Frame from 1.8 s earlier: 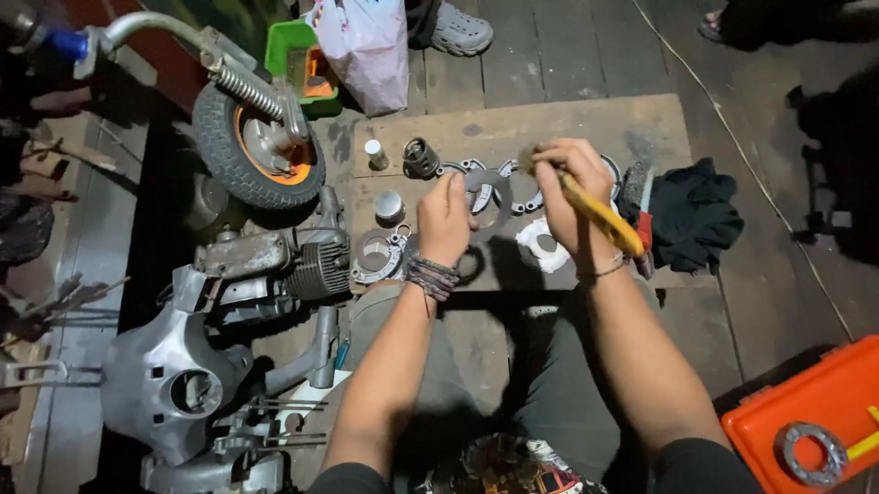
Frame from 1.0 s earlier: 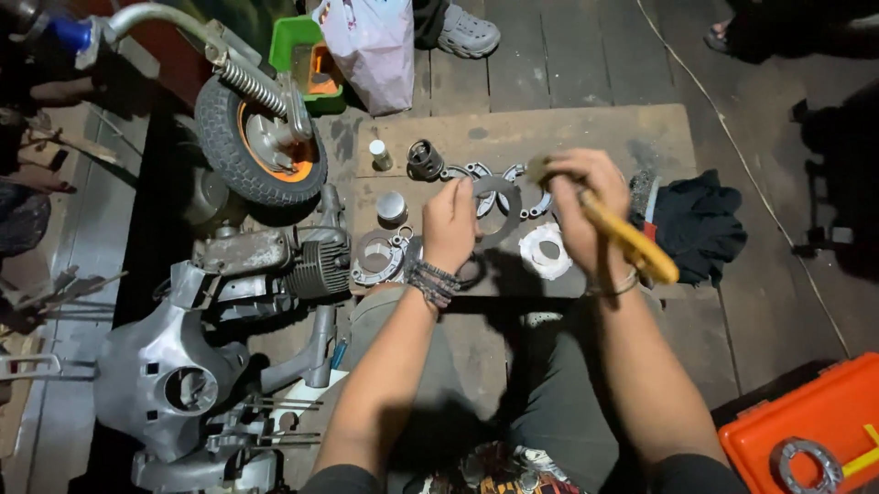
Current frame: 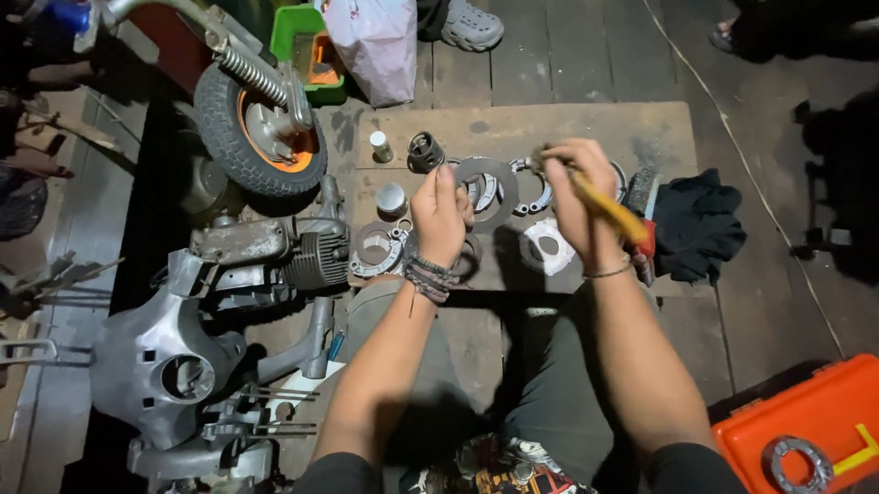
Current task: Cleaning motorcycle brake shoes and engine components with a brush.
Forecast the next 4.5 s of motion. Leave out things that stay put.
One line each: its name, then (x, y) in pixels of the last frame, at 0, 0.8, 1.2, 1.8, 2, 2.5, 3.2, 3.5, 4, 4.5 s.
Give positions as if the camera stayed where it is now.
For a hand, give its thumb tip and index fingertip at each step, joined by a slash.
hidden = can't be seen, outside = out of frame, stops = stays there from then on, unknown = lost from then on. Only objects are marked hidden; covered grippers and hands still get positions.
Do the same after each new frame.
yellow-handled brush: (593, 198) (604, 188) (553, 228) (579, 229) (587, 200) (559, 233) (585, 223) (597, 209) (580, 214) (595, 185)
flat dark metal ring plate: (485, 191) (501, 190) (500, 216) (482, 202) (503, 209) (493, 208) (484, 201) (483, 198) (494, 193) (484, 194)
left hand: (439, 167)/(461, 192) (453, 166)/(468, 175) (486, 189)/(497, 194) (468, 182)/(481, 184) (480, 187)/(494, 190) (478, 182)/(484, 184) (466, 181)/(480, 183) (465, 179)/(481, 182) (466, 173)/(484, 186) (453, 174)/(470, 180)
right hand: (549, 159)/(541, 157) (537, 187)/(538, 190) (508, 194)/(501, 192) (524, 180)/(511, 182) (544, 159)/(533, 163) (510, 192)/(507, 208) (541, 173)/(530, 191) (561, 154)/(553, 169) (532, 166)/(522, 171) (559, 147)/(551, 162)

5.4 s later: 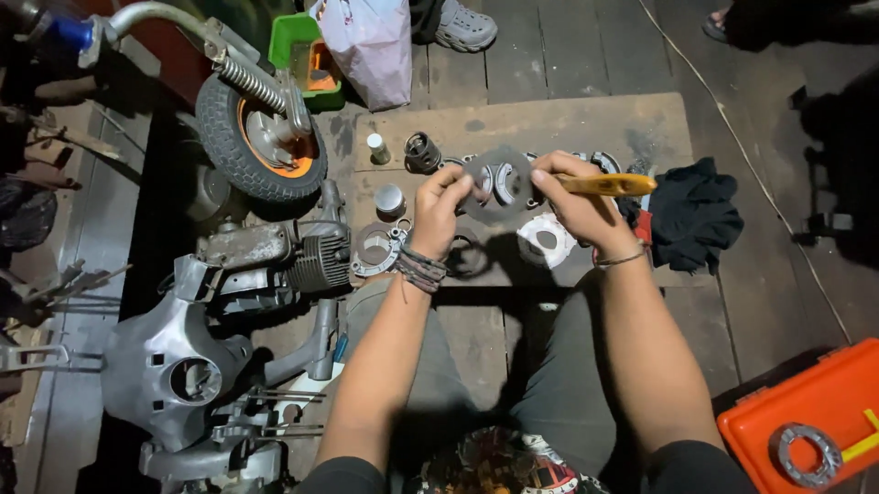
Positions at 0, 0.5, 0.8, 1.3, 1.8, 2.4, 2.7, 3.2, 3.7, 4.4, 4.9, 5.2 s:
yellow-handled brush: (593, 185) (581, 199) (570, 210) (616, 187) (573, 216) (593, 222) (586, 229) (573, 198) (568, 224) (554, 213) (542, 231) (533, 232)
flat dark metal ring plate: (497, 185) (502, 207) (494, 208) (513, 208) (487, 200) (488, 198) (478, 189) (487, 205) (474, 185) (454, 173) (444, 168) (427, 153)
left hand: (468, 178)/(476, 181) (492, 190)/(499, 192) (484, 189)/(489, 187) (496, 189)/(499, 199) (471, 182)/(484, 200) (466, 179)/(481, 203) (459, 175)/(473, 198) (466, 186)/(478, 205) (451, 170)/(466, 180) (431, 169)/(452, 187) (423, 167)/(445, 173) (402, 165)/(419, 160)
right hand: (535, 173)/(536, 189) (535, 161)/(533, 175) (521, 173)/(507, 190) (574, 147)/(560, 162) (516, 178)/(514, 195) (533, 176)/(524, 196) (525, 186)/(515, 208) (530, 165)/(520, 181) (507, 184)/(504, 200) (497, 186)/(505, 204) (483, 204)/(488, 221) (478, 209)/(484, 222)

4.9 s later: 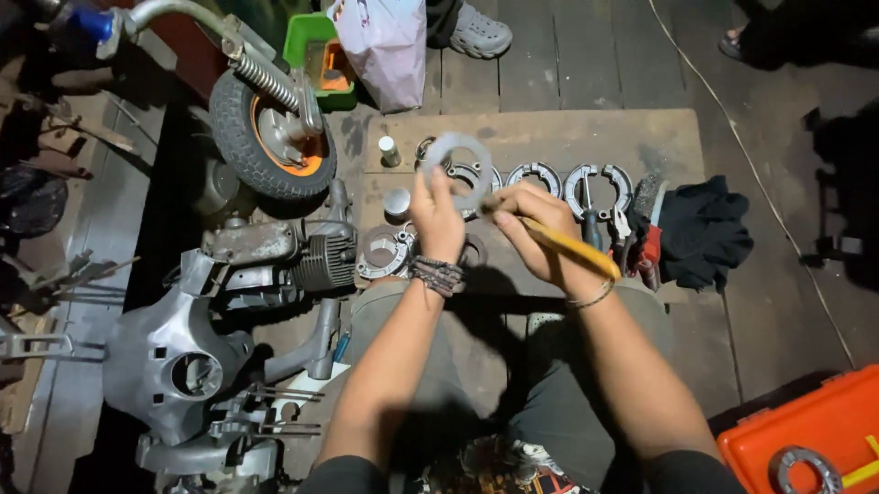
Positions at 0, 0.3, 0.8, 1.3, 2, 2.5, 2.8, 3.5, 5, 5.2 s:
yellow-handled brush: (554, 239) (543, 239) (529, 245) (552, 241) (565, 236) (539, 242) (549, 237) (538, 212) (546, 246) (556, 240)
flat dark metal ring plate: (456, 172) (439, 156) (476, 160) (455, 152) (493, 167) (484, 159) (495, 169) (464, 159) (493, 175) (468, 169)
left hand: (435, 170)/(457, 177) (414, 168)/(430, 163) (457, 171)/(470, 179) (439, 174)/(448, 170) (471, 183)/(474, 167) (459, 176)/(473, 159) (467, 180)/(477, 162) (434, 171)/(444, 148) (472, 178)/(488, 176) (446, 176)/(460, 163)

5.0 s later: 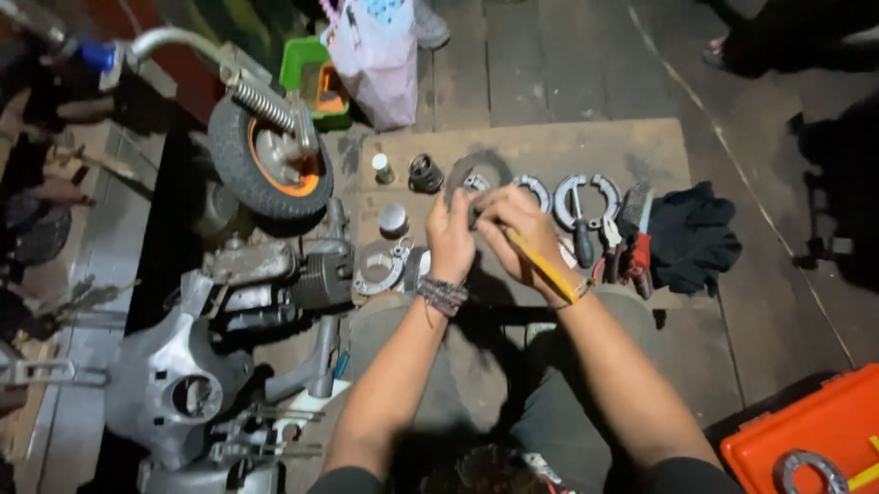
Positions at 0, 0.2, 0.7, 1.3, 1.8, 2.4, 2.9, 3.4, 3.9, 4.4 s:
yellow-handled brush: (530, 255) (540, 249) (507, 259) (513, 259) (502, 247) (512, 239) (579, 209) (531, 238) (545, 256) (519, 253)
flat dark metal ring plate: (478, 188) (454, 184) (450, 186) (464, 187) (417, 175) (429, 176) (489, 182) (440, 173) (440, 179) (464, 186)
left hand: (457, 192)/(473, 189) (432, 191)/(446, 178) (434, 190)/(453, 185) (445, 191)/(457, 181) (391, 185)/(411, 171) (403, 180)/(405, 175) (465, 195)/(475, 179) (419, 180)/(437, 169) (420, 190)/(437, 180) (449, 198)/(466, 189)
right hand: (477, 221)/(480, 225) (487, 220)/(487, 233) (461, 238)/(468, 239) (467, 229)/(470, 222) (467, 234)/(465, 232) (465, 242)/(462, 244) (519, 193)/(518, 197) (492, 235)/(488, 236) (492, 217)/(484, 211) (473, 242)/(470, 241)

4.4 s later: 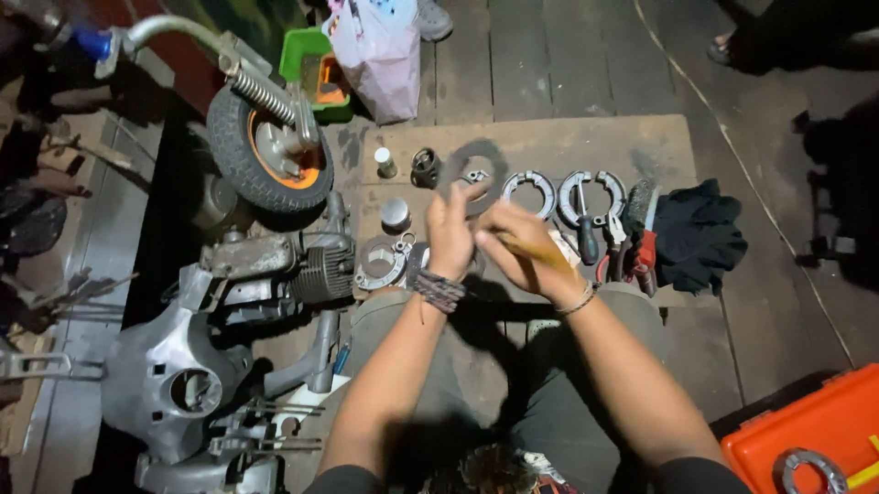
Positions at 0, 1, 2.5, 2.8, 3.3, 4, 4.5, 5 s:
yellow-handled brush: (526, 247) (558, 244) (543, 236) (553, 239) (559, 228) (549, 267) (555, 244) (574, 203)
flat dark metal ring plate: (471, 177) (477, 192) (475, 189) (465, 191) (484, 193) (453, 199) (464, 200) (462, 201)
left hand: (455, 189)/(473, 181) (450, 177)/(462, 166) (441, 182)/(448, 167) (430, 182)/(442, 164) (456, 174)/(454, 166) (413, 167)/(438, 151) (436, 167)/(469, 151) (432, 162)/(463, 154)
right hand: (479, 234)/(476, 234) (507, 208)/(502, 216) (479, 230)/(468, 226) (486, 227)/(478, 224) (509, 201)/(510, 202) (496, 223)/(484, 203) (494, 223)/(475, 218) (514, 196)/(507, 188)

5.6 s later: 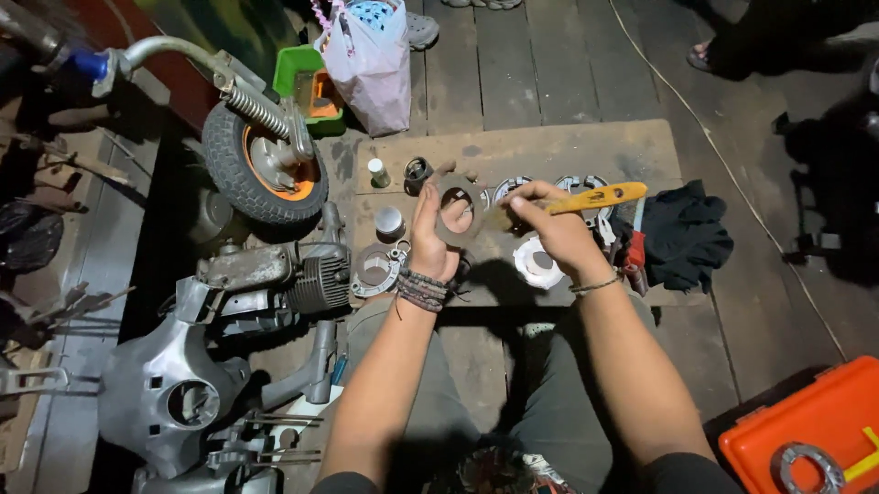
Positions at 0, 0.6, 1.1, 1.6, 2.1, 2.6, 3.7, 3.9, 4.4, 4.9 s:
yellow-handled brush: (573, 203) (575, 219) (582, 217) (571, 232) (584, 216) (574, 224) (585, 223) (565, 230) (569, 243) (593, 215)
flat dark metal ring plate: (457, 210) (480, 227) (483, 238) (489, 248) (491, 248) (489, 240) (488, 231) (491, 234) (488, 225) (474, 218)
left hand: (428, 183)/(447, 161) (450, 187)/(483, 189) (459, 191)/(499, 202) (463, 205)/(494, 212) (476, 200)/(507, 215) (467, 189)/(499, 204) (436, 184)/(496, 191) (461, 197)/(502, 210) (457, 199)/(493, 205) (432, 187)/(487, 197)
right hand: (513, 201)/(508, 198) (508, 208)/(503, 196) (528, 189)/(523, 183) (503, 221)/(498, 215) (531, 185)/(528, 182) (510, 204)/(504, 203) (518, 220)/(522, 230) (518, 222)/(519, 222) (511, 211)/(510, 195) (549, 174)/(543, 173)

